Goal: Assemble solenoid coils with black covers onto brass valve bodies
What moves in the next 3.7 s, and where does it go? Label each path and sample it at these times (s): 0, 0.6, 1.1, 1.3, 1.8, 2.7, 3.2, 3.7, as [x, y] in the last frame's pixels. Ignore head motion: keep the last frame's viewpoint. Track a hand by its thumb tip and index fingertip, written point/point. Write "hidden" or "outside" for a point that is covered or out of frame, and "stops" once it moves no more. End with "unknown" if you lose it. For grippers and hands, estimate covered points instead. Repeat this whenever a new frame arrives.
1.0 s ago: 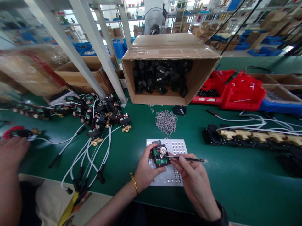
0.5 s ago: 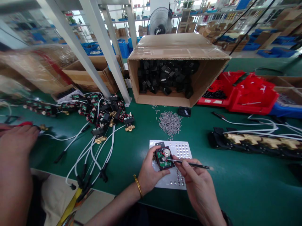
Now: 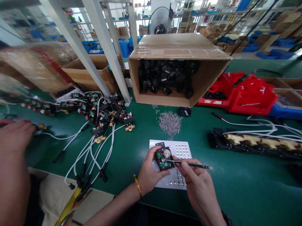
black plastic cover: [184, 112] [184, 112] [184, 112] [184, 112] [204, 133] [218, 175] stops
metal tweezers: [189, 164] [190, 163] [192, 164] [227, 136] [218, 135] [196, 179] [195, 180] [198, 176]
left hand: [169, 173]/[160, 148] [170, 172]/[158, 149] [168, 168]/[166, 158] [165, 166]/[167, 157] [169, 171]/[159, 146] [172, 176]/[158, 152] stops
right hand: [183, 161]/[183, 161] [183, 161]/[181, 160] [185, 168]/[185, 165] [213, 131]/[205, 128] [205, 135]/[207, 140] [181, 174]/[182, 171] [179, 175]/[178, 173] [179, 171]/[178, 172]

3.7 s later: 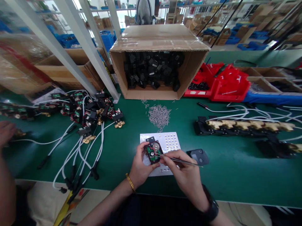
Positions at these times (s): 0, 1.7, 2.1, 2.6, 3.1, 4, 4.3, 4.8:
brass valve with solenoid coil and white cable: [154, 151] [158, 148] [162, 148] [160, 143] [156, 151] stops
black plastic cover: [198, 157] [161, 151] [166, 151] hidden hidden hidden hidden hidden
metal tweezers: [180, 161] hidden [182, 150] [179, 133] [177, 123] [168, 120] [173, 132] [170, 133]
left hand: [160, 164]/[148, 145] [162, 161]/[155, 141] [155, 167]/[147, 141] [128, 106]/[125, 100] [138, 110]/[142, 115] [144, 143]/[144, 143] [147, 147]/[147, 148] [149, 150]/[151, 152]
right hand: [165, 159]/[164, 160] [162, 159]/[160, 147] [172, 159]/[167, 152] [173, 154]/[161, 147] [173, 128]/[172, 127] [169, 122]/[168, 123] [165, 133]/[163, 132] [161, 139]/[161, 139]

